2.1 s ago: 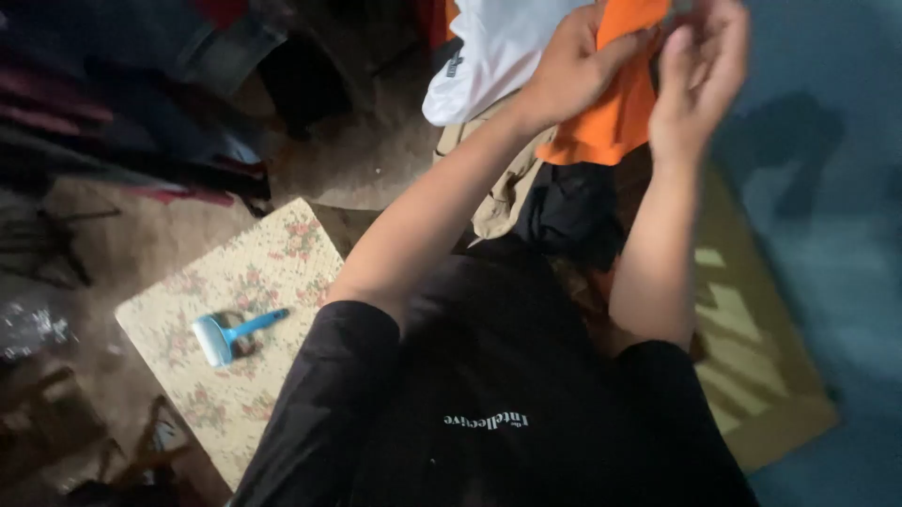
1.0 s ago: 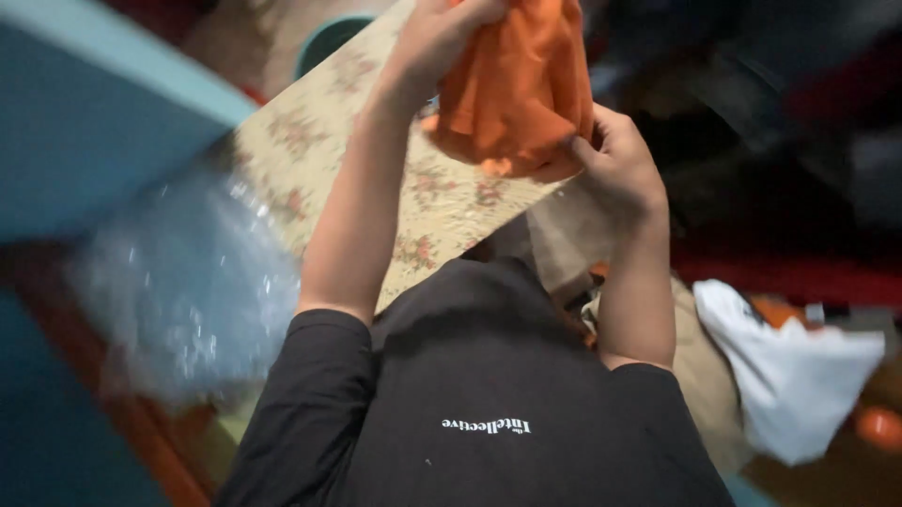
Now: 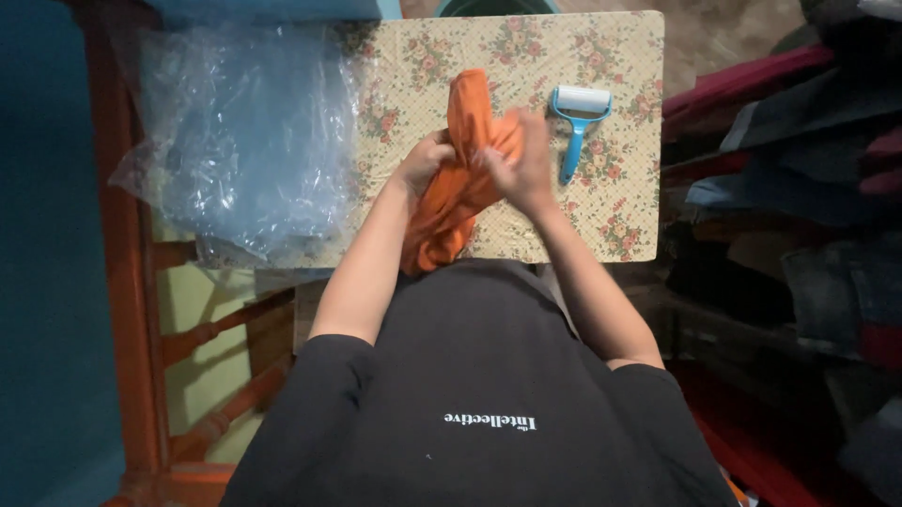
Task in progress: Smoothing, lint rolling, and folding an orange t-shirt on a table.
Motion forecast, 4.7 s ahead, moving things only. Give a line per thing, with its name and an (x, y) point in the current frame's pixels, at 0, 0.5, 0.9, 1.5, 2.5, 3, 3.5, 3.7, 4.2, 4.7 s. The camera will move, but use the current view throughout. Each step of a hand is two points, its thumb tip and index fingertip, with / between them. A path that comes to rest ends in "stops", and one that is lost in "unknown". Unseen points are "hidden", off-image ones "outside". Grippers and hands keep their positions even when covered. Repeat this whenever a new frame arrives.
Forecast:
orange t-shirt: (458, 176) (451, 167) (447, 167) (457, 173) (435, 96) (433, 196) (455, 73) (454, 89) (460, 94) (458, 104)
blue and white lint roller: (579, 120) (579, 120) (579, 120) (579, 120) (579, 120) (579, 120) (579, 120) (580, 104) (610, 103) (618, 107)
left hand: (464, 149)/(475, 135) (429, 135)/(444, 127) (438, 132)/(443, 118) (475, 125)/(459, 131) (260, 28)/(274, 56) (276, 179)/(293, 184) (413, 85)/(406, 60) (465, 186)/(457, 165) (494, 195)/(493, 195) (456, 187)/(446, 191)
right hand: (482, 145)/(514, 110) (480, 124)/(506, 98) (502, 101)/(511, 101) (507, 97)/(507, 60) (598, 57)/(582, 55) (602, 173)/(580, 153) (570, 26)/outside (548, 103)/(566, 95) (593, 144)/(593, 123) (495, 162)/(494, 155)

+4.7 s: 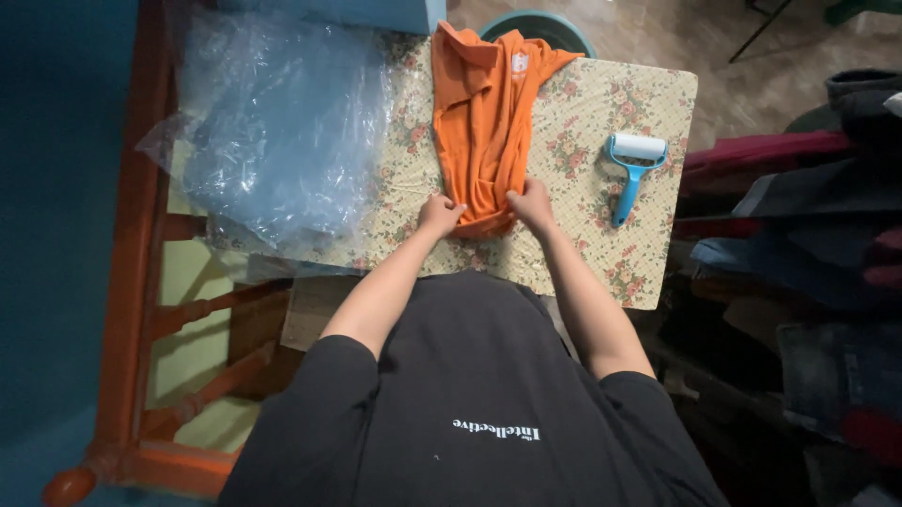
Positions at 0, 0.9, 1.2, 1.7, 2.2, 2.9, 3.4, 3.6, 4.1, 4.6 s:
orange t-shirt: (483, 130) (494, 138) (486, 155) (487, 165) (485, 182) (480, 178) (489, 151) (495, 148) (503, 159) (496, 169)
left hand: (468, 208)/(458, 210) (388, 149)/(386, 146) (387, 217)/(382, 223) (393, 239)/(393, 226) (432, 190)/(423, 174) (416, 122)/(410, 123) (310, 17)/(308, 0) (328, 39)/outside (408, 198)/(393, 190) (393, 218)/(390, 221)
right hand: (510, 191)/(510, 183) (602, 193)/(600, 179) (578, 228)/(578, 230) (556, 257)/(552, 257) (551, 207)/(568, 181) (589, 121)/(593, 123) (692, 73)/(682, 80) (663, 110)/(674, 106) (593, 203)/(607, 197) (579, 239)/(579, 232)

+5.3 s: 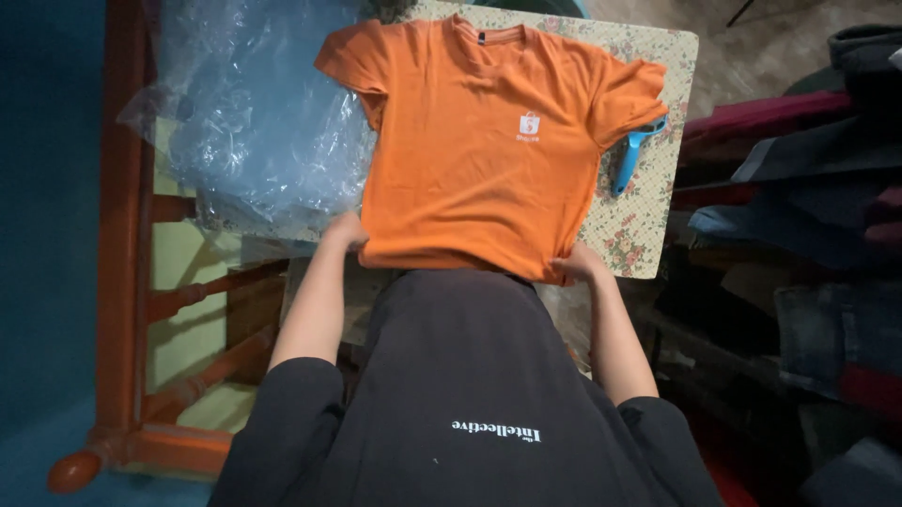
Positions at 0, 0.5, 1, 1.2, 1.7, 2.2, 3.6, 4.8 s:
orange t-shirt: (482, 152) (484, 146) (486, 141) (478, 141) (478, 141) (479, 146) (484, 132) (484, 100)
blue and white lint roller: (636, 146) (638, 143) (697, 132) (566, 96) (374, 100) (320, 102) (313, 112) (313, 112)
left hand: (366, 242)/(361, 240) (432, 186)/(423, 156) (440, 172)/(426, 149) (484, 147)/(476, 143) (382, 121)/(379, 120) (350, 126)/(313, 104) (385, 61)/(374, 38) outside
right hand: (545, 263)/(563, 273) (616, 169)/(640, 163) (645, 160)/(656, 164) (543, 144)/(553, 140) (533, 132)/(557, 105) (610, 126)/(619, 130) (562, 81)/(581, 49) (569, 24)/outside

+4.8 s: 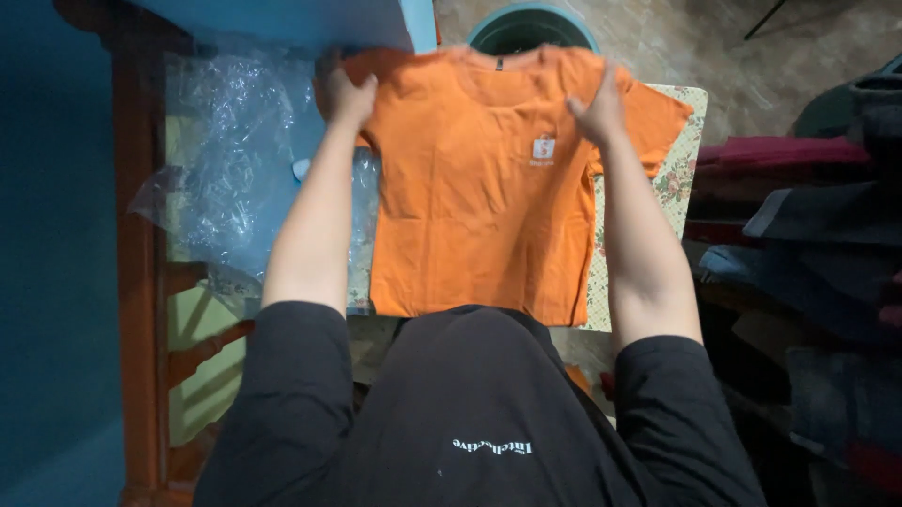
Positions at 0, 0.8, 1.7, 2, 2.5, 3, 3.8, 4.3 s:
orange t-shirt: (482, 183) (491, 198) (488, 204) stops
left hand: (372, 72)/(336, 46) (398, 262)/(381, 242) (377, 283)/(377, 279) (379, 284)/(378, 282) (386, 258)/(379, 259) (384, 160)/(367, 151) (335, 155)/(332, 153) (332, 134)/(328, 140)
right hand: (571, 94)/(607, 60) (609, 236)/(613, 241) (578, 301)/(584, 302) (576, 300)/(581, 303) (574, 273)/(594, 267) (577, 258)/(598, 252) stops

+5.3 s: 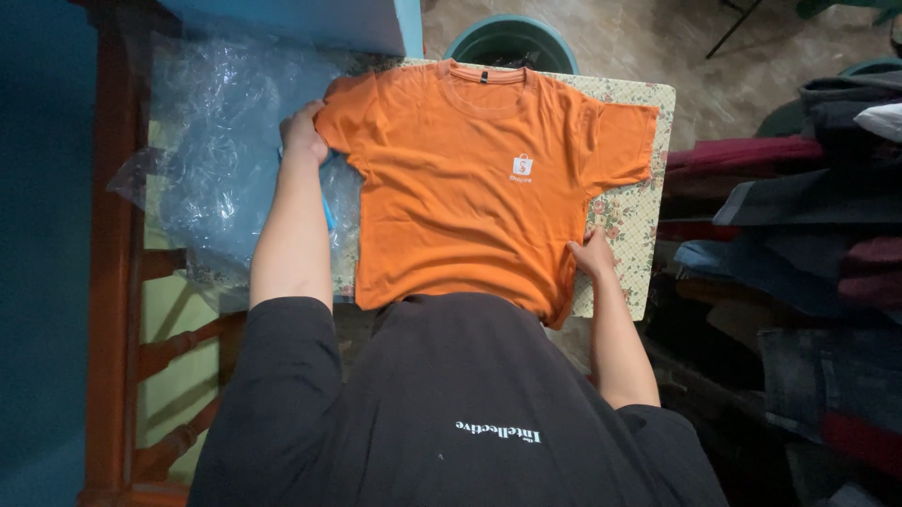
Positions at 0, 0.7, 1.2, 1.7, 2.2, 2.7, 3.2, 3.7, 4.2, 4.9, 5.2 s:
blue and white lint roller: (328, 214) (328, 214) (328, 214) (328, 214) (294, 215) (350, 270) (502, 268) (480, 236) (455, 225) (485, 153) (490, 213)
left hand: (324, 101)/(321, 108) (317, 106)/(316, 88) (282, 121)/(255, 108) (319, 205)/(302, 199) (324, 201)/(313, 200) (383, 249)/(369, 241) (434, 257)/(416, 239) (369, 247)/(365, 247) (442, 252)/(429, 210) (441, 259)/(427, 205) (441, 260)/(427, 206)
right hand: (566, 243)/(585, 238) (569, 243)/(586, 240) (566, 244)/(585, 239) (567, 242)/(583, 240) (569, 247)/(579, 249) (515, 253)/(525, 247) (488, 255)/(488, 250) (483, 233)/(482, 227) (460, 232)/(462, 230) (487, 172)/(487, 171) (496, 236)/(497, 231)

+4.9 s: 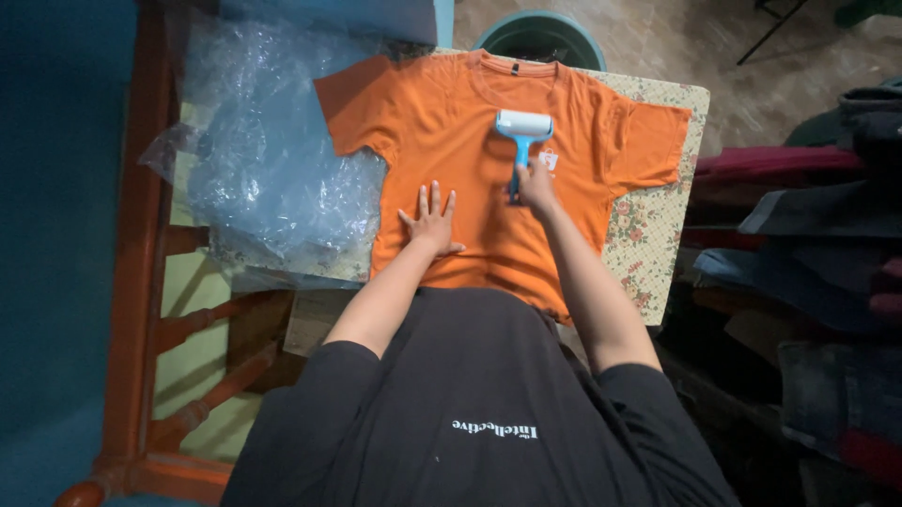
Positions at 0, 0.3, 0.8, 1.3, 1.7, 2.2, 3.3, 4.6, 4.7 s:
blue and white lint roller: (523, 139) (524, 203) (567, 108) (532, 144) (507, 138) (509, 123) (442, 134) (567, 146) (580, 117)
left hand: (463, 249)/(452, 194) (463, 250)/(452, 195) (463, 250)/(451, 194) (462, 250)/(451, 194) (459, 250)/(450, 194) (444, 233)/(453, 197) (450, 229)/(425, 181) stops
right hand: (514, 164)/(514, 163) (520, 229)/(520, 225) (564, 131)/(560, 140) (527, 178)/(533, 174) (499, 167)/(507, 164) (495, 151)/(504, 142) (431, 170)/(443, 170) (557, 177)/(555, 186) (571, 147)/(567, 158)

